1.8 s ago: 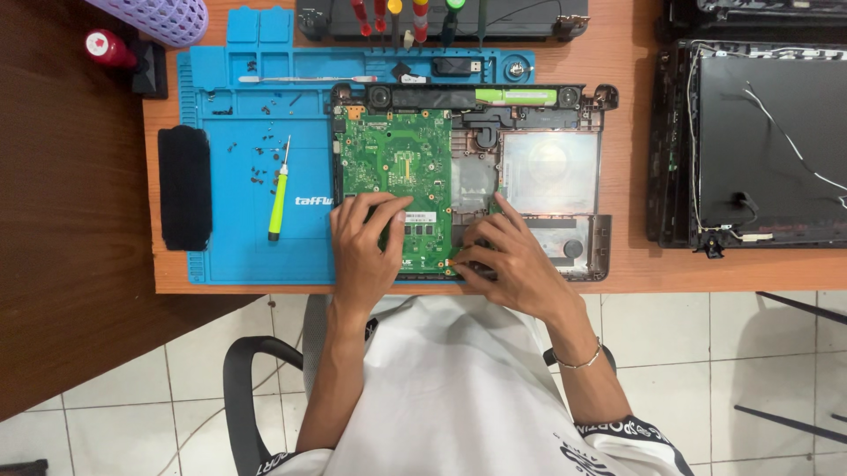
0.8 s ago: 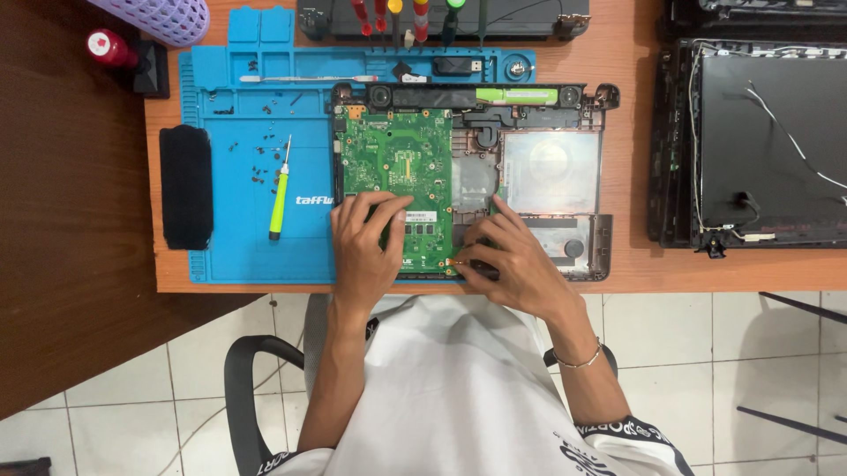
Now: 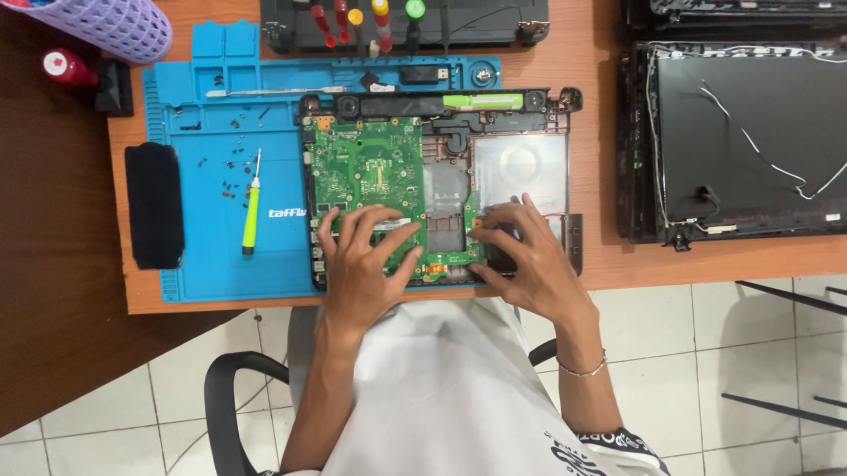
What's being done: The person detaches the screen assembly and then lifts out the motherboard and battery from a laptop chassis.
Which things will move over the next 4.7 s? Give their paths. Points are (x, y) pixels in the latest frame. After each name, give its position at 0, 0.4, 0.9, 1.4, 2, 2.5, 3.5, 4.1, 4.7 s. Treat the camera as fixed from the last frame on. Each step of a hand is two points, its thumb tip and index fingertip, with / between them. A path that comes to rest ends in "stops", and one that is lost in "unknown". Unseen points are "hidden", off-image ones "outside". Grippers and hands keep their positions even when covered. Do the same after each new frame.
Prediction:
small L-shaped green circuit board: (472, 238) (470, 238) (472, 237) (475, 235) (470, 239) (468, 236) (489, 79) outside outside
left hand: (420, 254)/(418, 232) (456, 270)/(452, 255) (461, 270)/(458, 258) (465, 270)/(461, 256) (461, 275)/(459, 261) (446, 266)/(448, 257) (443, 139)/(441, 75) outside outside
right hand: (474, 273)/(471, 239) (485, 271)/(492, 229) (487, 273)/(491, 237) (483, 277)/(491, 225) (480, 279)/(484, 227) (478, 274)/(486, 226) (508, 107)/(519, 29) outside outside

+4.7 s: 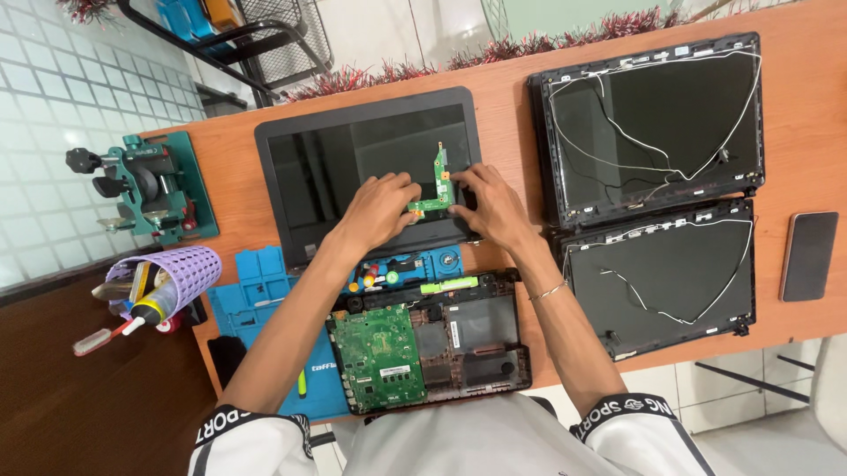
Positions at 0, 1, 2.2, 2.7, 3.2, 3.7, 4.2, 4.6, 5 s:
small L-shaped green circuit board: (443, 189) (464, 202) stops
green laptop motherboard: (379, 357) (379, 357) (379, 357) (379, 357) (409, 355) stops
left hand: (415, 219)/(413, 202) (396, 278)/(375, 295) (397, 385)/(396, 378) (388, 381)/(388, 374) (372, 373)/(364, 361) (357, 376)/(360, 360) stops
right hand: (451, 211)/(453, 179) (472, 285)/(475, 279) (449, 376)/(451, 363) (445, 365)/(451, 362) (443, 358)/(450, 355) stops

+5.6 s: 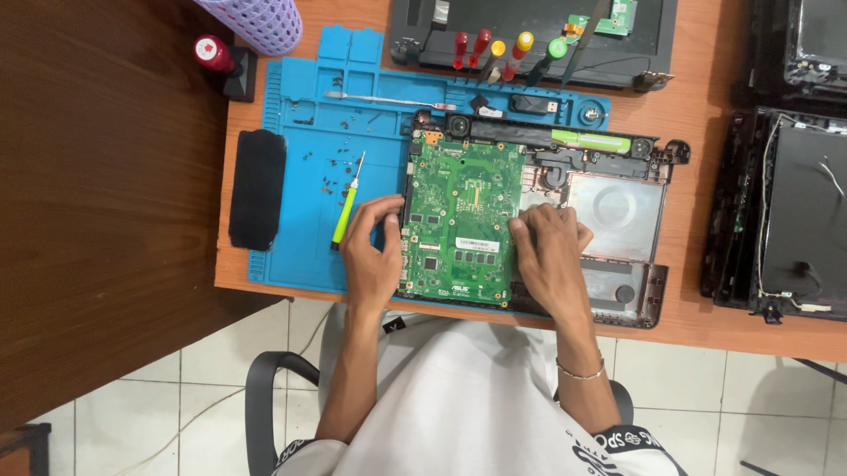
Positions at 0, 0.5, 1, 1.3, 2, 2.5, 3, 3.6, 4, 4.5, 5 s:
left hand: (390, 216)/(397, 202) (387, 274)/(390, 255) (391, 279)/(392, 261) (396, 278)/(392, 262) (408, 259)/(406, 238) (398, 264)/(397, 241) (408, 255)/(404, 234) (445, 309)/(422, 249) (441, 301)/(414, 262) (442, 302)/(415, 271) (455, 312)/(423, 272)
right hand: (513, 221)/(517, 233) (515, 219)/(517, 235) (515, 221)/(516, 233) (516, 219)/(518, 230) (521, 218)/(521, 229) (519, 217)/(521, 226) (522, 217)/(522, 229) (522, 216)/(522, 231) (520, 213)/(519, 231) (519, 212)/(518, 218) (524, 202)/(530, 214)

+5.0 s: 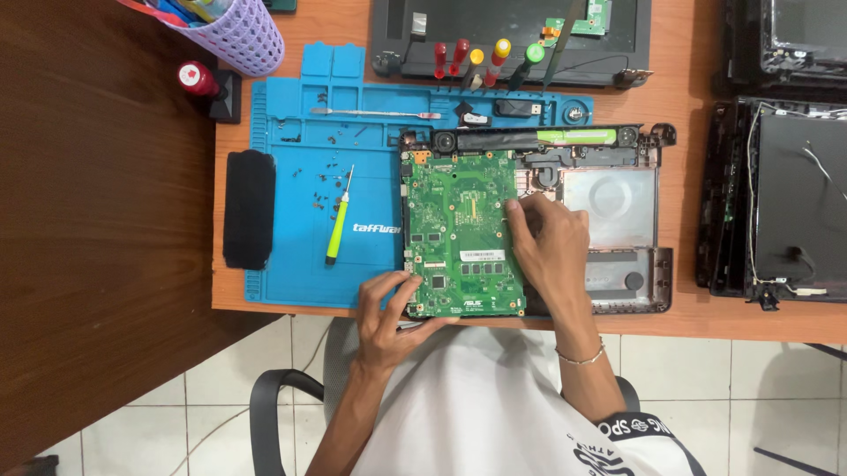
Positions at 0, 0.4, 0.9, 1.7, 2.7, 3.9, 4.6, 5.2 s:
left hand: (453, 319)/(417, 283) (451, 316)/(418, 273) (452, 317)/(417, 268) (448, 322)/(412, 265) (449, 310)/(409, 257) (451, 309)/(402, 253) (450, 310)/(408, 249) (449, 306)/(409, 246)
right hand: (509, 203)/(516, 214) (510, 201)/(518, 215) (515, 202)/(520, 216) (531, 158)/(532, 124) (526, 167)/(514, 130) (524, 170)/(512, 132) (524, 172)/(514, 132) (527, 171)/(520, 119)

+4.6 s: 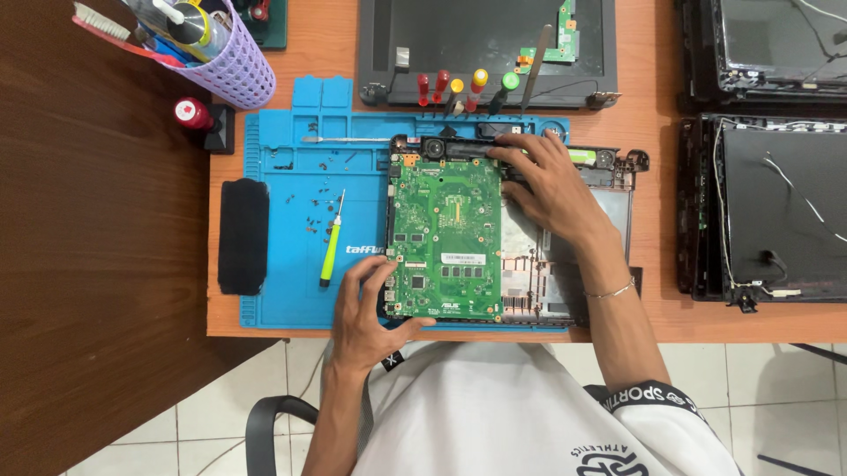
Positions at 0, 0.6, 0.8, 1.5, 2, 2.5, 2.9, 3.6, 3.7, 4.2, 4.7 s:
left hand: (436, 323)/(394, 264) (434, 319)/(394, 261) (433, 319)/(395, 260) (433, 319)/(396, 260) (433, 316)/(396, 261) (434, 319)/(397, 265) (432, 320)/(392, 269) (397, 268)/(381, 240) (401, 266)/(386, 237) (399, 257)/(385, 227) (398, 257)/(383, 227)
right hand: (503, 189)/(492, 152) (506, 189)/(497, 140) (506, 186)/(505, 132) (510, 180)/(514, 137) (520, 177)/(528, 167) (497, 199)/(498, 206) (499, 198)/(502, 206) (502, 201)/(503, 195) (501, 200)/(501, 197) (518, 168)/(521, 149) (516, 164)/(513, 142)

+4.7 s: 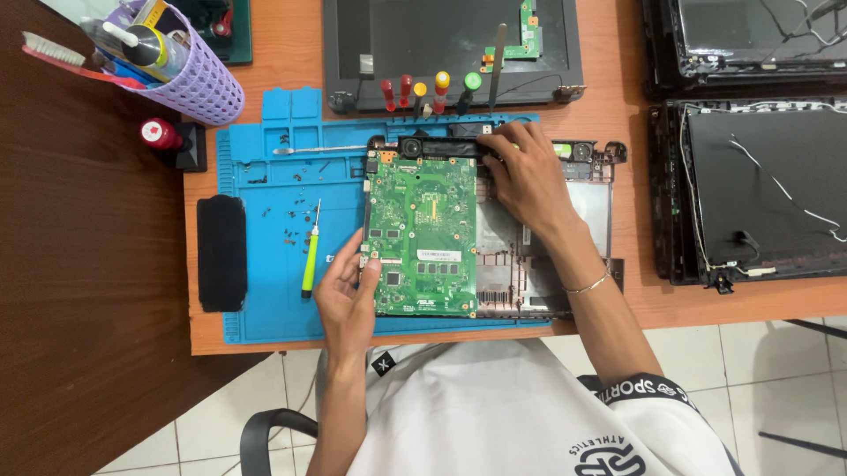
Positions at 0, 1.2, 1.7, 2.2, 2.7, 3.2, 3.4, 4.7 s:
green laptop motherboard: (421, 235) (431, 252) (428, 251) (444, 246) (452, 238) (450, 165) (446, 87) outside
left hand: (378, 260)/(362, 231) (390, 280)/(370, 251) (388, 284)/(366, 252) (402, 279)/(383, 245) (391, 264)/(385, 238) (373, 177)/(369, 164) (364, 102)/(360, 91) outside
right hand: (489, 158)/(484, 137) (487, 157)/(487, 143) (505, 178)/(507, 153) (495, 256)/(498, 190) (505, 251)/(509, 182) (521, 174)/(523, 92) (525, 94)/(525, 7) outside

